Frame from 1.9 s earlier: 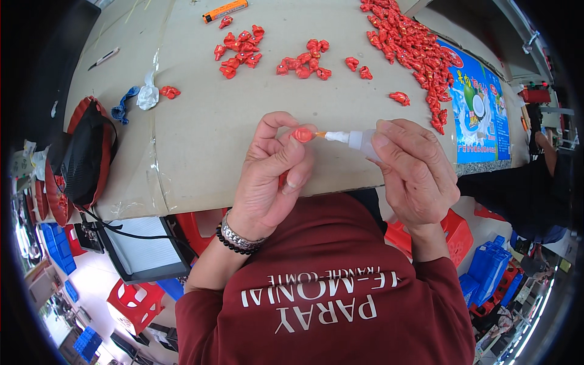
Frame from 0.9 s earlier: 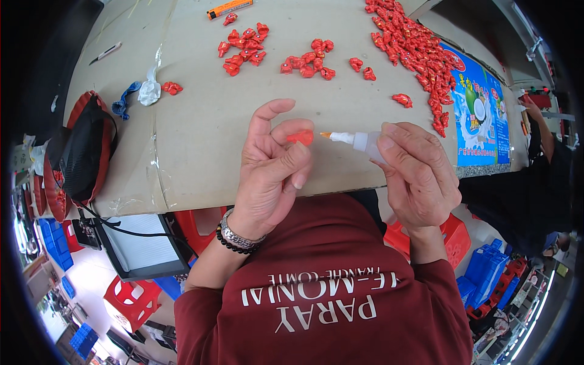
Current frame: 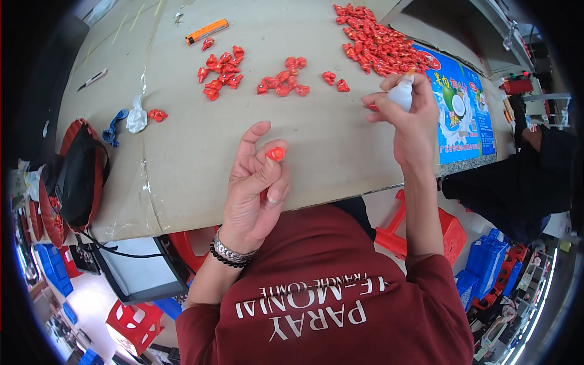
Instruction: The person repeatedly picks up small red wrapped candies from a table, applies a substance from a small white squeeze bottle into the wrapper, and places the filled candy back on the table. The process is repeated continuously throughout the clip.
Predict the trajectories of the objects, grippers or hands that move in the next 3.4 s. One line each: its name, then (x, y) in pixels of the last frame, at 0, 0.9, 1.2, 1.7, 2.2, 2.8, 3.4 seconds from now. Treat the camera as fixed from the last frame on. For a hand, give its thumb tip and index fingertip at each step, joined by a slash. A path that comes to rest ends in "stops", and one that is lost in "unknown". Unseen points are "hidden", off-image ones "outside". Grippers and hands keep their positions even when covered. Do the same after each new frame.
small white squeeze bottle with orange tip: (401, 96) (370, 120) (356, 153) (343, 156) (344, 161) (353, 162) (350, 163)
tapered red candy-like piece: (276, 154) (275, 153) (277, 155) (280, 157) (285, 163) (292, 157) (294, 161)
rounded red candy-like piece: (343, 86) (328, 118) (310, 144) (294, 157) (296, 163) (306, 155) (307, 161)
left hand: (274, 159)/(268, 124) (282, 162)/(252, 124) (283, 164)/(253, 126) (286, 164)/(257, 129) (289, 168)/(269, 125) (297, 167)/(261, 115) (294, 168)/(282, 177)
right hand: (377, 100)/(391, 79) (334, 126)/(332, 107) (314, 153)/(317, 133) (300, 166)/(306, 153) (300, 172)/(307, 161) (308, 169)/(316, 150) (306, 173)/(312, 155)

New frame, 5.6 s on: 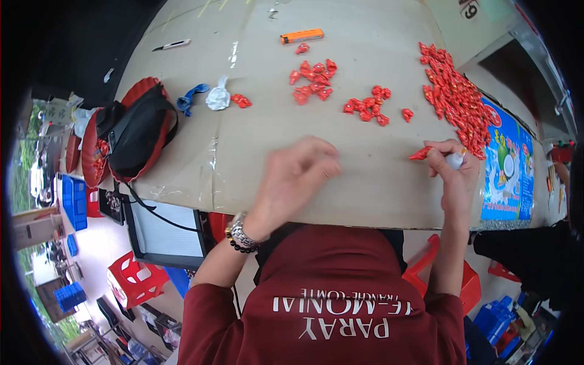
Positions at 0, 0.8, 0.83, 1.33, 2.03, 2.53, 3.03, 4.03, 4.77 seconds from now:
small white squeeze bottle with orange tip: (454, 161) (465, 165) (466, 166) (465, 170) (416, 190) (462, 192) (472, 194) (412, 190) (405, 190)
long red candy-like piece: (241, 100) (241, 100) (241, 100) (235, 99) (379, 178) (445, 167) (456, 168) stops
tapered red candy-like piece: hidden hidden hidden hidden hidden hidden (371, 171) (355, 175) (361, 177)
crumpled white tissue: (218, 97) (212, 98) (212, 98) (206, 96) stops
left hand: (322, 152)/(326, 152) (223, 102)/(203, 100) (224, 102)/(201, 100) (231, 108)/(228, 92) (369, 181)/(364, 167) (333, 149)/(350, 158) (373, 174)/(382, 158) (354, 182)/(359, 169) (356, 179)/(365, 176)
right hand: (430, 153)/(428, 148) (444, 155)/(445, 141) (445, 156)/(445, 142) (441, 157)/(444, 144) (386, 185)/(385, 167) (446, 178)/(452, 172) (457, 183)/(468, 168) (409, 201)/(426, 190) (408, 200)/(419, 192)

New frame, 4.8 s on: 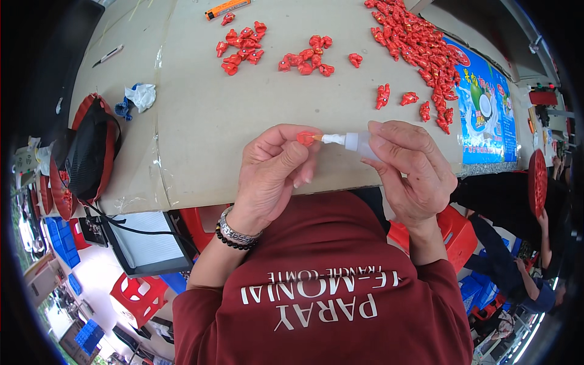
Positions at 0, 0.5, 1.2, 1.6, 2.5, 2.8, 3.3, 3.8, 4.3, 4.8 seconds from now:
small white squeeze bottle with orange tip: (363, 142) (364, 143) (366, 144) (365, 145) (360, 152) (357, 156) (391, 77) (344, 68) (350, 128) (350, 136)
tapered red candy-like piece: (307, 138) (306, 139) (302, 141) (299, 141) (292, 141) (289, 140) (289, 138) (283, 138) (293, 137) (300, 142)
rounded red candy-like piece: (326, 70) (326, 70) (326, 70) (326, 70) (326, 70) (326, 70) (326, 70) (327, 73) (303, 127) (308, 140)
left hand: (299, 140)/(313, 135) (300, 141)/(311, 139) (311, 152)/(302, 132) (309, 153)/(297, 130) (304, 150)/(280, 130) (301, 146)/(281, 128) (301, 150)/(284, 132) (290, 146)/(280, 135) (299, 144)/(290, 138) (305, 153)/(296, 142)

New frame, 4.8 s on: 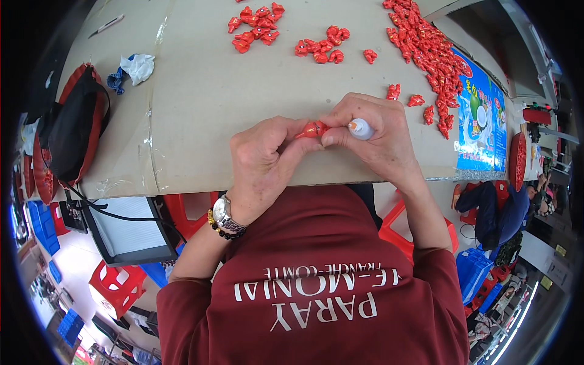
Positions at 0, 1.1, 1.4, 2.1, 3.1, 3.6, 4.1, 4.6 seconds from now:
small white squeeze bottle with orange tip: (360, 130) (354, 141) (354, 138) (445, 121) (416, 116) (414, 105) (426, 114) (417, 134)
tapered red candy-like piece: (308, 130) (311, 145) (310, 140) hidden hidden hidden hidden (412, 105)
left hand: (312, 142)/(305, 131) (310, 148)/(311, 133) (312, 144)/(310, 132) (211, 69)/(207, 69) (218, 26)/(216, 27) (306, 102)/(315, 102) (310, 115)/(318, 116) (306, 110)/(325, 119)
right hand: (326, 138)/(331, 123) (319, 152)/(326, 135) (321, 145)/(326, 132) (426, 112)/(431, 105) (405, 120)/(425, 100) (398, 113)/(419, 78) (414, 118)/(426, 98) (408, 140)/(426, 127)

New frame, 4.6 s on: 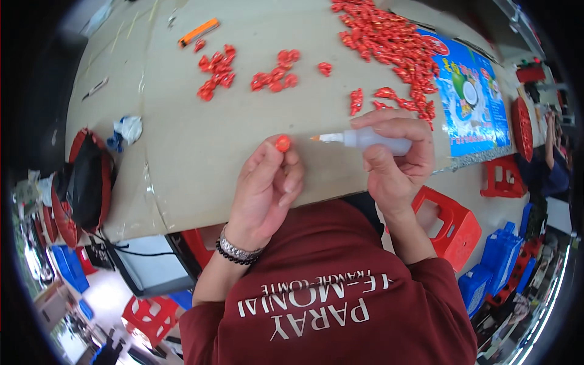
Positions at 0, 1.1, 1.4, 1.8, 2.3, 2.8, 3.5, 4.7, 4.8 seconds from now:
small white squeeze bottle with orange tip: (372, 140) (333, 149) (333, 150) (333, 151) (336, 150) (337, 149) (341, 151) (343, 157) (343, 158)
left hand: (269, 143)/(289, 146) (270, 140)/(298, 153) (270, 140)/(298, 155) (272, 142)/(296, 150) (269, 139)/(300, 153) (270, 140)/(296, 152) (272, 142)/(295, 149) (281, 149)/(291, 145) (281, 149)/(289, 144)
right hand: (365, 148)/(379, 129) (326, 158)/(340, 144) (327, 159)/(340, 148) (326, 161)/(339, 150) (326, 160)/(341, 150) (327, 161)/(342, 151) (331, 165)/(347, 155) (334, 170)/(351, 161) (334, 171)/(351, 162)

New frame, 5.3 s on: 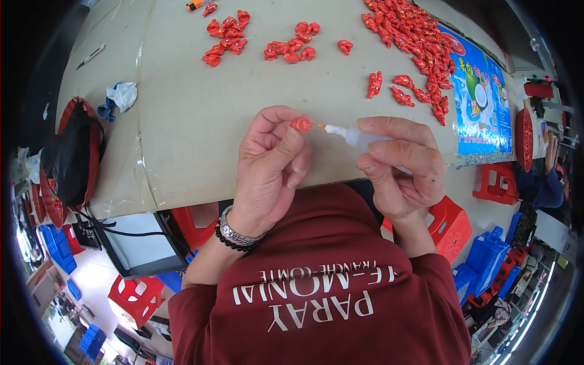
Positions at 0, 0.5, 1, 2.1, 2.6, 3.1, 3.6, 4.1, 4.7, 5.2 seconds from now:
small white squeeze bottle with orange tip: (368, 141) (368, 145) (372, 145) (333, 76) (365, 97) (361, 108) (365, 128) (362, 136) (328, 155) (314, 148)
tapered red candy-like piece: (301, 125) (299, 125) (298, 123) (273, 126) (286, 127) (292, 127) (293, 126) (299, 132) (281, 140) (278, 137)
rounded red candy-like piece: (308, 54) (308, 54) (308, 54) hidden (316, 107) (314, 111) (311, 119) (310, 133) (298, 141) (299, 140)
left hand: (293, 128)/(297, 117) (296, 129)/(293, 116) (294, 130)/(292, 117) (260, 126)/(273, 120) (270, 126)/(288, 123) (280, 127)/(291, 121) (283, 127)/(293, 120) (289, 132)/(295, 130) (277, 141)/(276, 140) (279, 134)/(272, 145)
right hand: (355, 154)/(378, 146) (359, 156)/(378, 149) (363, 156)/(390, 138) (321, 72)/(317, 60) (321, 96)/(328, 98) (323, 102)/(326, 104) (319, 128)/(321, 111) (313, 140)/(317, 123) (301, 148)/(309, 144) (297, 148)/(309, 145)

